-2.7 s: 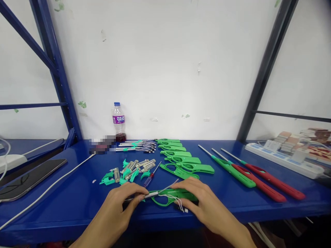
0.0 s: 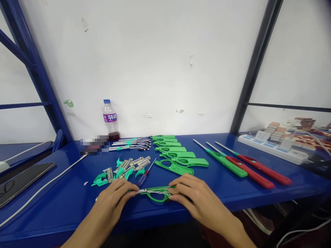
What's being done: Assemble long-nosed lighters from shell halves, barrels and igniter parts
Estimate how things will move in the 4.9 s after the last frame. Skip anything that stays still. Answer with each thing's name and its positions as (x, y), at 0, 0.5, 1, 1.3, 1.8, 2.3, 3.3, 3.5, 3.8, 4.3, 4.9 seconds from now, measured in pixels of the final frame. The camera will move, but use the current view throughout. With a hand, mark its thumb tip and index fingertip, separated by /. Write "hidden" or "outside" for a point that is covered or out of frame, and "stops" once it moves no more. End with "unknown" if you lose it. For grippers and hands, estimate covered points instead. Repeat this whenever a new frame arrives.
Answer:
green lighter shell half: (168, 193) (168, 194) (168, 196) (168, 196) (168, 196) (170, 197) (171, 199) stops
left hand: (134, 188)/(139, 192) (133, 188)/(139, 194) (140, 195)/(146, 192) (139, 195)/(145, 194) (137, 178)/(140, 173) (134, 172)/(137, 169) (154, 192)/(161, 194) (153, 191)/(159, 196) (155, 192)/(163, 195) (149, 190)/(164, 192) (157, 197)/(165, 194)

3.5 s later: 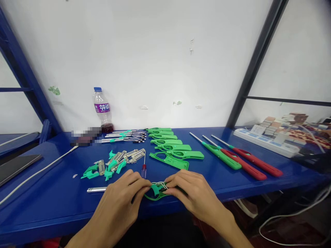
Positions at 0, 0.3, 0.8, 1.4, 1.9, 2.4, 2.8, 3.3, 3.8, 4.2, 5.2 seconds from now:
left hand: (146, 183)/(152, 188) (148, 184)/(156, 187) (141, 182)/(157, 183) (150, 189)/(159, 186) (153, 192)/(158, 190) (151, 193)/(157, 191) (134, 182)/(141, 182) (141, 185)/(149, 185) (145, 185)/(154, 186) (144, 185)/(154, 187) (145, 185)/(149, 191)
right hand: (166, 190)/(167, 190) (165, 192)/(167, 192) (166, 192)/(166, 191) (166, 191)/(166, 191) (165, 198)/(167, 194) (165, 196)/(166, 193) (164, 198)/(165, 191) (167, 189)/(160, 183) (169, 184)/(161, 184) (174, 186)/(158, 188) (169, 185)/(162, 181)

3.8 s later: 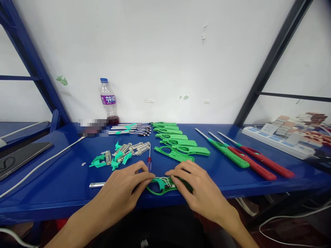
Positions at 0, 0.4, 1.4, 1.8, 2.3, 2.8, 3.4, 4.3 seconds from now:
left hand: (150, 177)/(158, 178) (149, 177)/(158, 180) (150, 177)/(154, 183) (146, 171)/(149, 176) (125, 141)/(125, 143) (130, 155)/(130, 157) (128, 137)/(130, 138) (119, 139)/(126, 137)
right hand: (174, 178)/(166, 177) (178, 180)/(163, 181) (174, 178)/(167, 174) (176, 174)/(168, 174) (152, 155)/(153, 150) (162, 141)/(161, 139) (152, 150)/(149, 151) (152, 146)/(148, 146)

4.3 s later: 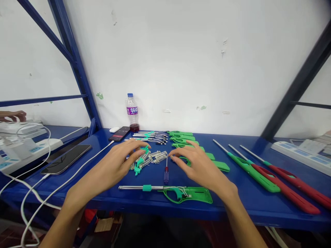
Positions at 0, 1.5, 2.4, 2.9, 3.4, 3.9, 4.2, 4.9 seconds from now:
teal plastic trigger: hidden hidden hidden (147, 163) (149, 181) stops
small translucent igniter part: hidden hidden hidden hidden (152, 170) (160, 154) (161, 151) (156, 143)
left hand: (147, 151)/(150, 148) (136, 143)/(141, 139) (145, 153)/(146, 155) (154, 165)/(155, 165) (150, 159)/(153, 162) (151, 161)/(153, 163) (153, 158)/(153, 162) (152, 140)/(151, 140)
right hand: (172, 158)/(168, 157) (154, 151)/(149, 140) (161, 162)/(158, 155) (162, 153)/(162, 154) (154, 173)/(156, 166) (163, 154)/(165, 152) (164, 150)/(166, 150) (160, 148)/(158, 145)

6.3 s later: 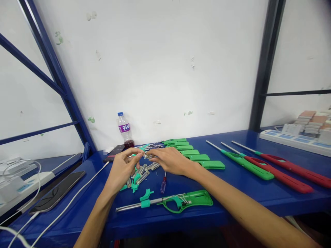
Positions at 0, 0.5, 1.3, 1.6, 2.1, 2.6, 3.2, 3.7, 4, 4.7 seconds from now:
left hand: (147, 152)/(145, 155) (146, 151)/(145, 153) (144, 152)/(143, 148) (147, 156)/(144, 150) (144, 152)/(140, 148) (146, 152)/(141, 149) (145, 152)/(139, 148) (147, 153)/(142, 148) (147, 155)/(142, 149) (151, 160)/(139, 160)
right hand: (151, 160)/(146, 157) (150, 161)/(146, 158) (151, 159)/(145, 156) (152, 159)/(148, 157) (152, 152)/(153, 159) (151, 155)/(152, 159) (152, 154)/(152, 160) (152, 153)/(154, 160) (152, 154)/(153, 161) (152, 157)/(156, 163)

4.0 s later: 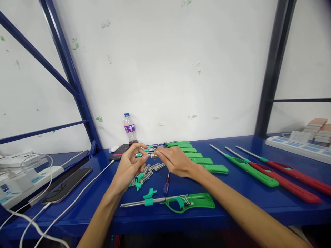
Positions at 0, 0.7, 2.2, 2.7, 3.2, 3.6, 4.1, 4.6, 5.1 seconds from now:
small translucent igniter part: (154, 156) (155, 159) (198, 186) (198, 195) (199, 197) (200, 197) (201, 201) (207, 204) (205, 208)
left hand: (152, 154)/(147, 149) (156, 159)/(144, 159) (165, 185)/(171, 191) (159, 197)/(166, 200) (162, 197)/(167, 204) (162, 196)/(167, 203) (162, 195)/(167, 203) (162, 199)/(169, 202) (170, 196)/(176, 193)
right hand: (156, 154)/(157, 160) (156, 157)/(160, 163) (189, 192)/(190, 191) (195, 194)/(195, 199) (196, 196)/(195, 201) (196, 196)/(197, 202) (196, 197)/(199, 205) (198, 196)/(204, 206) (196, 194)/(194, 203)

